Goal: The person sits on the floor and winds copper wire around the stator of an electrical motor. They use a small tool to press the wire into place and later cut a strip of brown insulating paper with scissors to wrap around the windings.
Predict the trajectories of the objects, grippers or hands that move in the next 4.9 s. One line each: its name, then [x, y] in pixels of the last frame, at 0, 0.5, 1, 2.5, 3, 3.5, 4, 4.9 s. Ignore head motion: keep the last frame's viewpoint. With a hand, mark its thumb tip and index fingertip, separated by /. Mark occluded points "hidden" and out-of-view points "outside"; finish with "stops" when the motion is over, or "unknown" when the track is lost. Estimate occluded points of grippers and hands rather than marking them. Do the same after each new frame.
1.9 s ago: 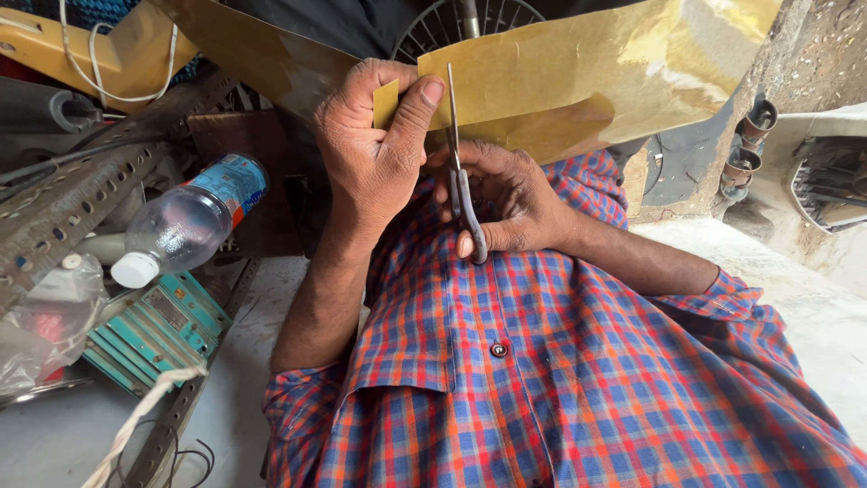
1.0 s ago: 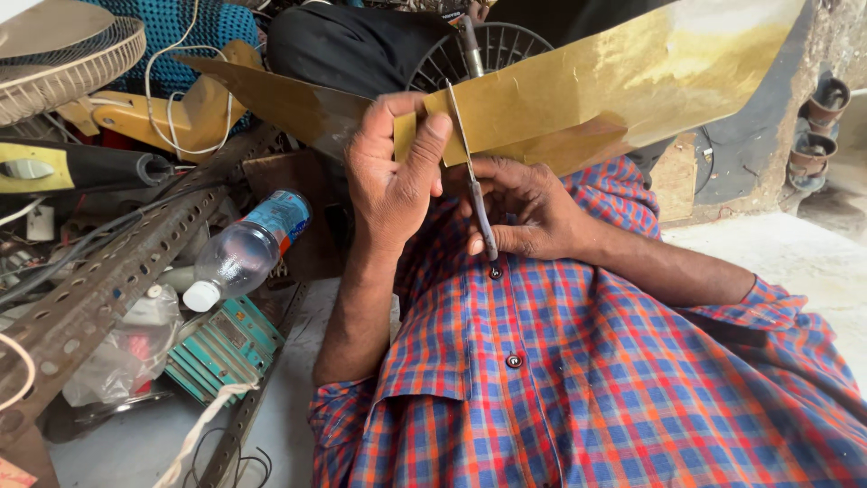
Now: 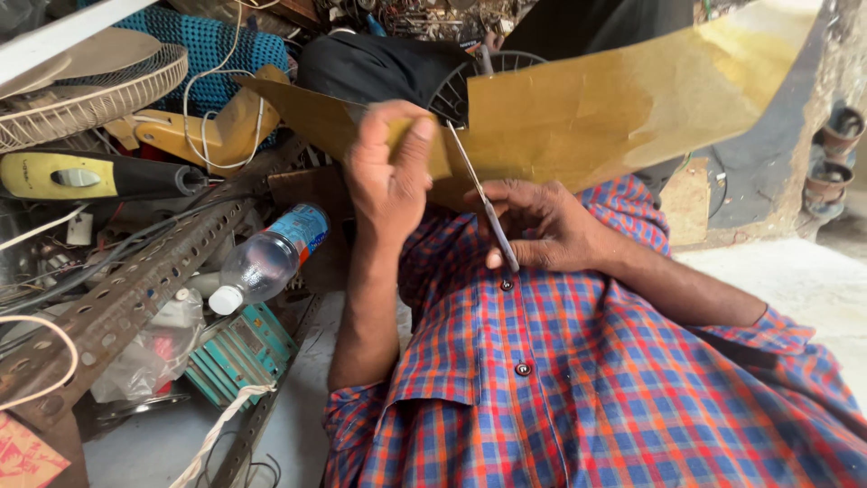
grey-handled scissors: [486, 203] [511, 224] [514, 196] stops
large brown insulating paper sheet: [528, 129] [493, 121] [226, 48] hidden hidden hidden hidden hidden
small brown insulating paper strip: [417, 146] hidden hidden hidden [494, 134] [501, 132] [499, 128] [505, 121]
left hand: [426, 119]/[426, 113] [413, 92]/[402, 95] [83, 24]/[75, 34] [430, 151]/[421, 143] [477, 145]/[464, 142] [497, 153]/[488, 135] [496, 144]/[486, 119] [491, 133]/[491, 112]
right hand: [494, 264]/[468, 196] [503, 272]/[477, 211] [544, 235]/[498, 190] [507, 188]/[513, 162] [524, 153]/[527, 140] [516, 145]/[533, 110] [516, 153]/[532, 112] [508, 136]/[533, 103]

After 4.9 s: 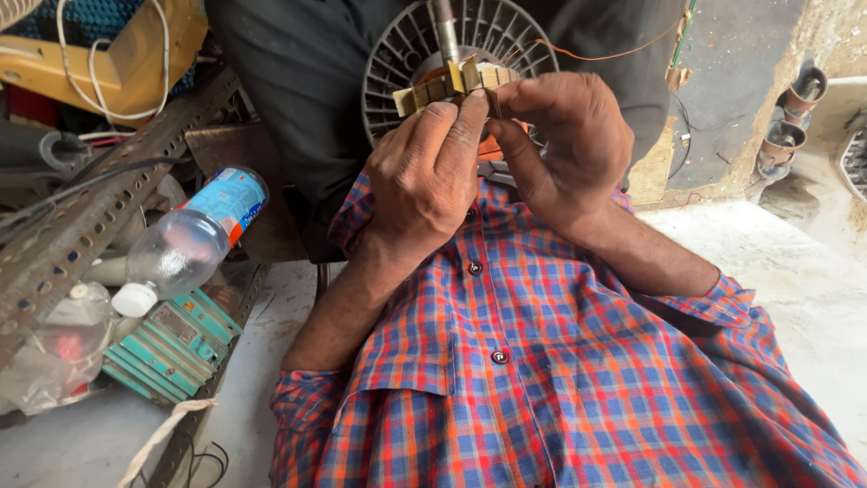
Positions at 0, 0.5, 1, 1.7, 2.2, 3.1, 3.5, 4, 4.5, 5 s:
small brown insulating paper strip: [492, 102] [485, 96] [490, 83] [492, 77] [461, 96] hidden hidden hidden hidden hidden
small brown insulating paper strip: hidden hidden [383, 151] [418, 170] [437, 179] stops
motor stator with shaft: [457, 88] [452, 87] [465, 96] [463, 92] [463, 100] [499, 88] [503, 87] [520, 80] [532, 83] [449, 91]
left hand: [474, 114]/[475, 89] [482, 112]/[474, 94] [442, 133]/[428, 120] [468, 184]/[458, 140] [454, 133]/[416, 46] [482, 74]/[477, 87] [478, 76]/[460, 88] [482, 52]/[450, 74] [492, 78]/[473, 89] [463, 104]/[401, 20]
right hand: [493, 120]/[527, 84] [492, 107]/[521, 75] [484, 120]/[497, 30] [493, 112]/[492, 71] [477, 121]/[479, 87] [481, 111]/[490, 83] [482, 114]/[492, 84] [495, 110]/[502, 58] [500, 109]/[495, 56] [468, 109]/[468, 68]

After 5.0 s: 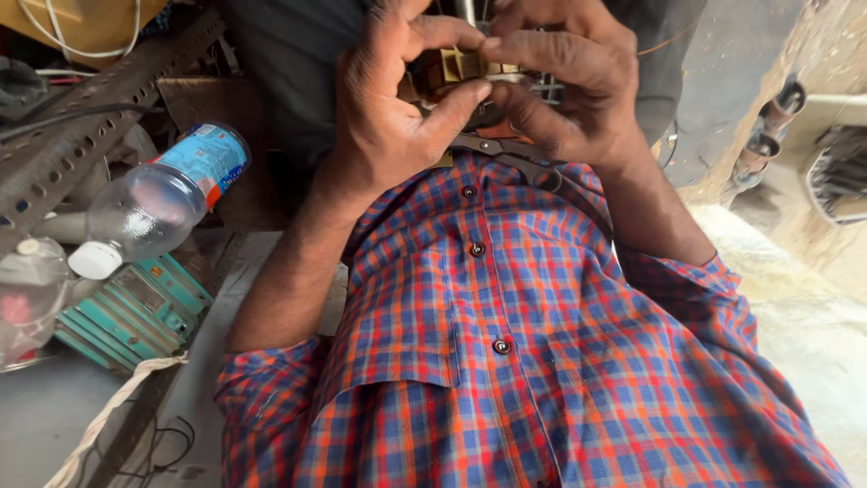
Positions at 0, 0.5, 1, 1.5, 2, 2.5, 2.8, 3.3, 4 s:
small brown insulating paper strip: [442, 161] [440, 157] [438, 153] [436, 148] [512, 117] [527, 74] [532, 82] [548, 65] [550, 67]
motor stator with shaft: [469, 68] [468, 61] [490, 42] [467, 53] [486, 52] [486, 52] [486, 52] [490, 54] [500, 50]
left hand: [484, 83]/outside [483, 73]/[484, 53] [461, 91]/[453, 56] [423, 148]/[420, 142] [497, 118]/[492, 90] [533, 98]/[509, 59] [531, 101]/[522, 64] [532, 79]/[544, 44] [520, 73]/[534, 45]
right hand: [488, 89]/[494, 42] [485, 93]/[494, 64] [533, 50]/[528, 8] [531, 49]/[531, 35] [536, 114]/[536, 97] [541, 94]/[545, 74] [545, 96]/[546, 66] [539, 100]/[562, 39] [538, 101]/[578, 14]

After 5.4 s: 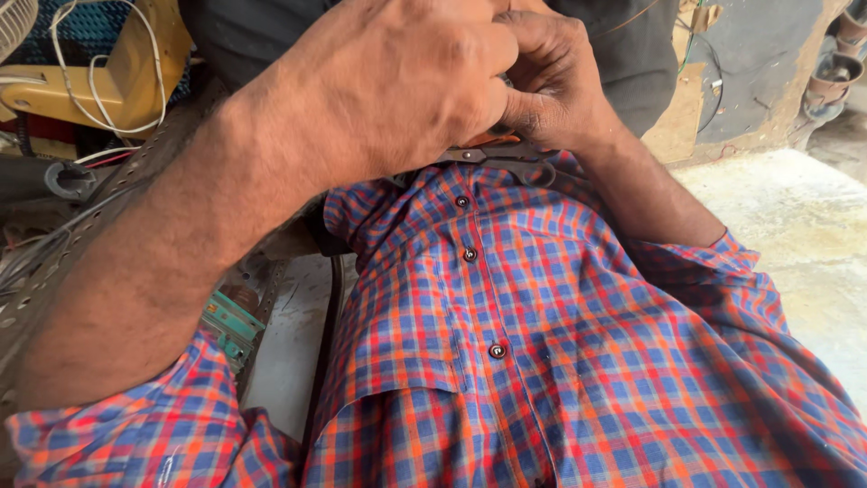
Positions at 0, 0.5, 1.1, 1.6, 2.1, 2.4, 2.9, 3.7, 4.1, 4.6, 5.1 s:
motor stator with shaft: hidden [457, 100] [461, 111] [447, 111] [432, 112] [420, 104] [398, 90] [395, 96] [395, 82] [383, 71] [371, 78]
left hand: [487, 100]/[469, 85] [476, 67]/[445, 75] [494, 79]/[471, 77] [472, 102]/[472, 85] [492, 101]/[466, 87] [447, 87]/[436, 83] [419, 99]/[381, 1] [413, 81]/[406, 67] [410, 81]/[395, 82] [409, 73]/[398, 74] [372, 112]/[331, 81]
right hand: [472, 108]/[464, 57] [475, 111]/[464, 68] [477, 112]/[467, 55] [480, 108]/[478, 75] [452, 106]/[448, 71] [463, 104]/[446, 53] [434, 114]/[434, 54] [419, 107]/[424, 77] [414, 79]/[417, 61] [426, 60]/[431, 28] [401, 76]/[408, 59]

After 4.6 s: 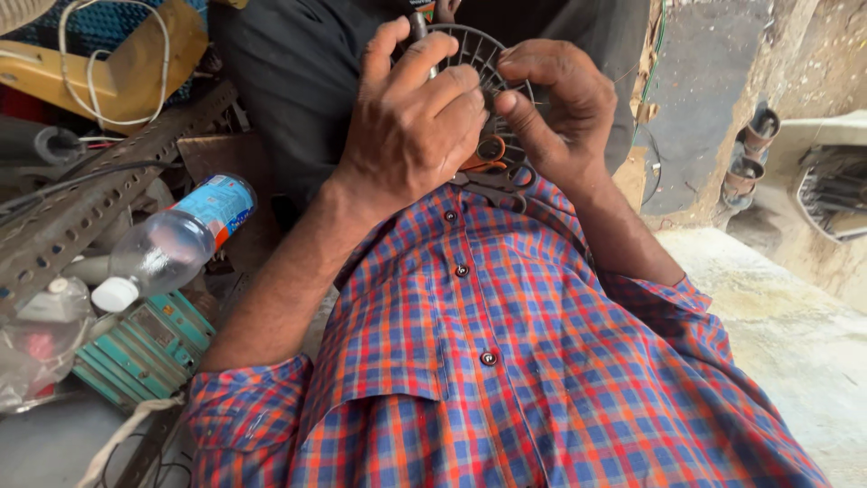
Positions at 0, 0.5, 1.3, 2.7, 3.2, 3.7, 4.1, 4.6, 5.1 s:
motor stator with shaft: [454, 102] [440, 107] [445, 107] [446, 149] [446, 157] [446, 151] [452, 137] [456, 153] [436, 170]
thin copper wire: [619, 93] [619, 93] hidden hidden hidden hidden hidden [473, 80] [469, 159]
left hand: [480, 105]/[469, 105] [438, 134]/[415, 103] [435, 122]/[430, 115] [419, 188]/[410, 162] [424, 178]/[412, 176] [427, 174]/[411, 177] [429, 161]/[416, 159] [435, 101]/[422, 101] [444, 138]/[432, 129]
right hand: [495, 96]/[505, 72] [468, 107]/[478, 94] [465, 116]/[472, 96] [477, 98]/[443, 94] [464, 134]/[433, 116] [489, 120]/[482, 115] [451, 49]/[448, 36] [461, 58]/[466, 62] [474, 205]/[468, 196]

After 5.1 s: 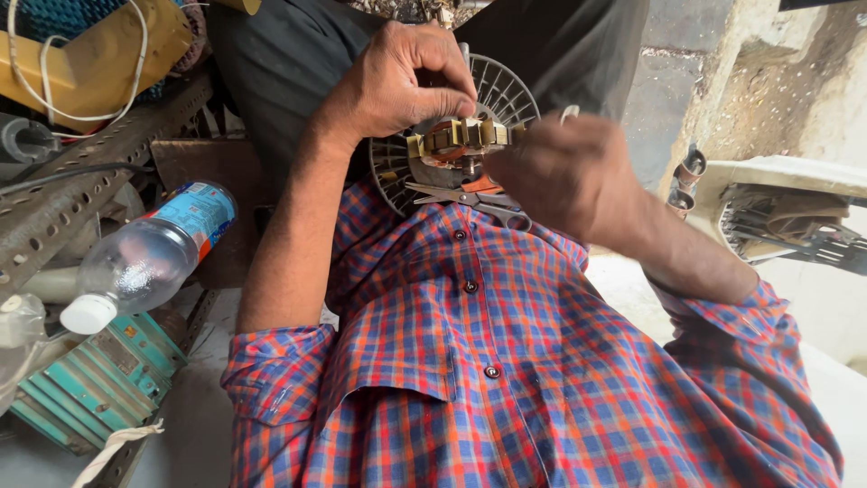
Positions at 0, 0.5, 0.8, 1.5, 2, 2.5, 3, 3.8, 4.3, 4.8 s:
motor stator with shaft: [461, 140] [496, 129] [472, 135] [474, 136] [495, 120] [488, 123] [492, 105] [495, 101] [484, 112] [500, 126]
thin copper wire: [482, 136] [491, 115] [496, 103] [510, 72] [613, 67] [614, 67] [594, 42] [495, 48] hidden hidden
left hand: [473, 108]/[462, 97] [505, 150]/[497, 147] [519, 90]/[513, 71] [479, 150]/[461, 57] [495, 134]/[492, 114] [490, 129]/[488, 119] [489, 118]/[494, 104] [491, 91]/[484, 57] [488, 142]/[494, 132] [526, 97]/[512, 65]
right hand: [500, 179]/[497, 169] [530, 68]/[530, 67] [502, 141]/[506, 135] [525, 62]/[546, 14] [499, 143]/[508, 122] [487, 141]/[490, 125] [503, 121]/[518, 99] [515, 52]/[517, 41] [551, 181]/[536, 161] unknown

